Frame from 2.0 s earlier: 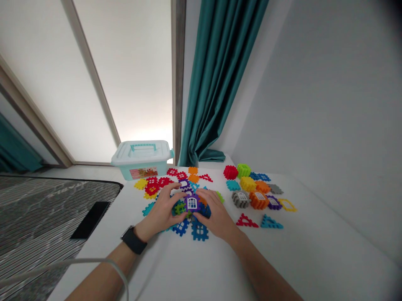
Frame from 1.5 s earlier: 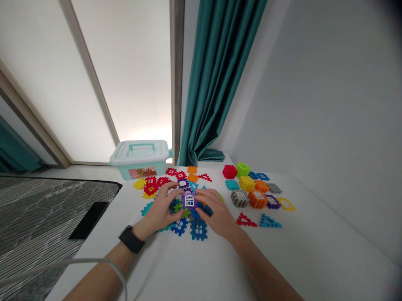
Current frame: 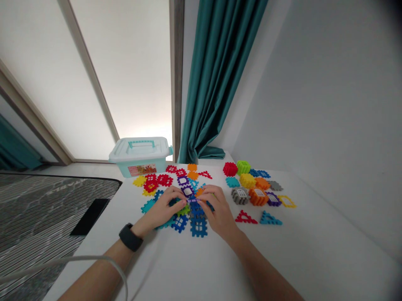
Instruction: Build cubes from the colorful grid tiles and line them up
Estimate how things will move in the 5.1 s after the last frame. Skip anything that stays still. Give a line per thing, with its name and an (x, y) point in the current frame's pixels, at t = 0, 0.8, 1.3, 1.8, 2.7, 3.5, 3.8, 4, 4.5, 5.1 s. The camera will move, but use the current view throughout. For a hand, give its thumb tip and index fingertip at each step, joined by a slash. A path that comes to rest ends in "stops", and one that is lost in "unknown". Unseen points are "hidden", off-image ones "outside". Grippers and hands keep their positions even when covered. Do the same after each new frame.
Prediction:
purple tile with white window: (191, 199) (193, 200) (194, 199) (196, 201) (252, 210) (280, 198) (273, 196) stops
left hand: (185, 201)/(187, 204) (186, 209)/(185, 193) (186, 207)/(186, 191) (189, 209)/(189, 194) (246, 219)/(244, 203) (254, 226)/(258, 222) stops
right hand: (201, 201)/(197, 201) (193, 209)/(192, 195) (194, 207)/(195, 191) (197, 210)/(198, 193) (253, 218)/(256, 214) (281, 204)/(279, 198) (274, 202)/(272, 194) (274, 202)/(271, 195) (273, 203)/(269, 196) (278, 204)/(273, 198)

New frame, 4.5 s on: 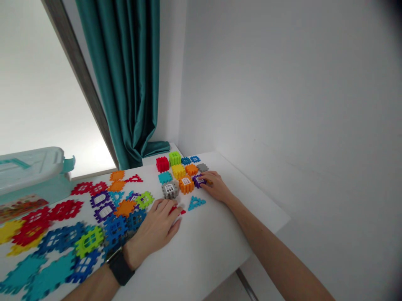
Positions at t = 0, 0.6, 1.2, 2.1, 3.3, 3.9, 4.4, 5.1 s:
blue grid tile: (51, 241) (51, 241) (51, 241) (51, 241) (48, 243) (54, 233) (76, 237) (80, 233)
left hand: (178, 219)/(184, 212) (179, 220)/(184, 212) (162, 216)/(165, 208) (47, 238)/(59, 230) (50, 252)/(51, 235) (54, 242)/(49, 221) (73, 250)/(73, 226) (71, 251)/(72, 223)
right hand: (201, 185)/(198, 180) (203, 185)/(199, 182) (185, 204)/(179, 203) (104, 232)/(97, 229) (103, 228)/(100, 231) (105, 225)/(97, 222) (91, 244)/(79, 238) (94, 241)/(83, 232)

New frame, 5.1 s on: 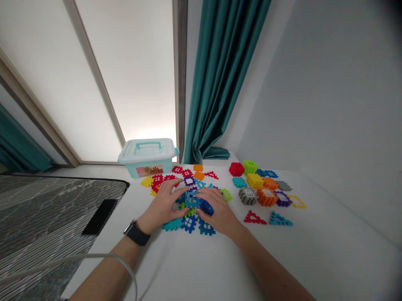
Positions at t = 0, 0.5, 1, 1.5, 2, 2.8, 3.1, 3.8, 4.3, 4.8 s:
left hand: (187, 208)/(190, 190) (186, 207)/(189, 190) (190, 205)/(191, 191) (192, 210)/(192, 195) (190, 205)/(190, 189) (186, 204)/(189, 188) (186, 203)/(190, 190) (185, 202)/(190, 190) (189, 201)/(191, 203) (191, 200)/(189, 206)
right hand: (200, 208)/(195, 199) (203, 205)/(197, 205) (203, 198)/(202, 201) (204, 198)/(202, 199) (200, 206)/(197, 194) (203, 206)/(199, 193) (202, 207)/(198, 194) (204, 204)/(200, 192) (203, 201)/(201, 202) (203, 198)/(202, 204)

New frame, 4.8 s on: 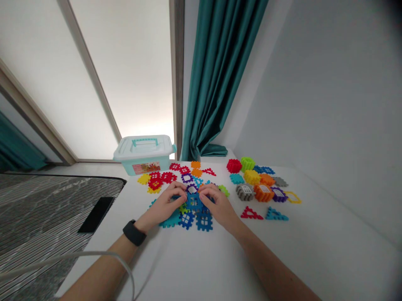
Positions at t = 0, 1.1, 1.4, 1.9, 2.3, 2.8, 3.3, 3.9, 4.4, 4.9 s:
blue grid tile: (193, 201) (193, 196) (195, 196) (214, 198) (251, 198) (276, 189) (281, 177) (271, 166) (267, 167) (267, 168)
left hand: (188, 196)/(186, 203) (189, 206)/(188, 189) (192, 207)/(188, 191) (210, 209)/(207, 191) (242, 209)/(240, 192) (258, 195)/(259, 184) (257, 188)/(258, 186) (260, 183)/(262, 181) (257, 181)/(260, 179) (255, 181)/(257, 179)
right hand: (200, 194)/(200, 200) (196, 205)/(194, 192) (197, 206)/(196, 190) (214, 206)/(214, 190) (247, 208)/(249, 191) (273, 200)/(271, 189) (279, 187)/(278, 180) (266, 171)/(265, 166) (261, 172)/(259, 169) (262, 173)/(258, 170)

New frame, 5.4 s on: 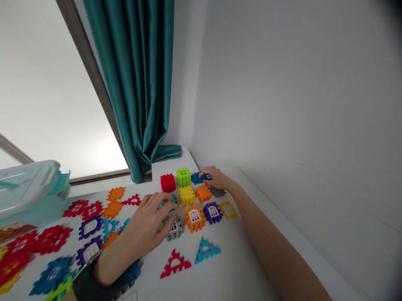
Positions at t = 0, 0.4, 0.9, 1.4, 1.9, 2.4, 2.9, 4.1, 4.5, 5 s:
red grid tile: (9, 268) (9, 268) (9, 268) (9, 268) (9, 268) (9, 268) (9, 268) (5, 272) (12, 268) (33, 266)
red grid tile: (56, 238) (56, 238) (56, 238) (56, 238) (56, 238) (56, 238) (56, 238) (56, 238) (50, 240) (85, 245)
left hand: (172, 215)/(177, 209) (172, 216)/(177, 210) (172, 216)/(177, 210) (171, 216)/(177, 210) (170, 217)/(175, 211) (164, 225)/(167, 217) (113, 242)/(121, 231) (5, 278)/(5, 270) (14, 277)/(15, 261) (26, 283)/(24, 266)
right hand: (204, 182)/(199, 180) (203, 181)/(199, 177) (202, 182)/(198, 178) (202, 182)/(198, 178) (203, 182)/(199, 178) (191, 200)/(184, 195) (150, 222)/(144, 218) (49, 263)/(42, 257) (46, 250)/(46, 239) (83, 259)/(83, 245)

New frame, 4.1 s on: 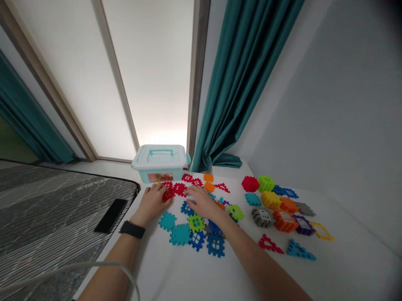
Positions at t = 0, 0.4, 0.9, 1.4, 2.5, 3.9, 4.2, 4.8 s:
red grid tile: (166, 196) (168, 195) (184, 198) (207, 209) (214, 212) stops
red grid tile: (181, 190) (180, 190) (203, 201) (217, 211) (217, 213) stops
left hand: (171, 198)/(168, 195) (172, 200)/(171, 193) (185, 205)/(186, 196) (205, 218)/(208, 204) (207, 217)/(209, 205) (210, 213)/(206, 220) stops
right hand: (188, 201)/(184, 197) (180, 194)/(179, 188) (205, 208)/(204, 200) (218, 221)/(215, 207) (222, 222)/(219, 214) (221, 226)/(219, 206) stops

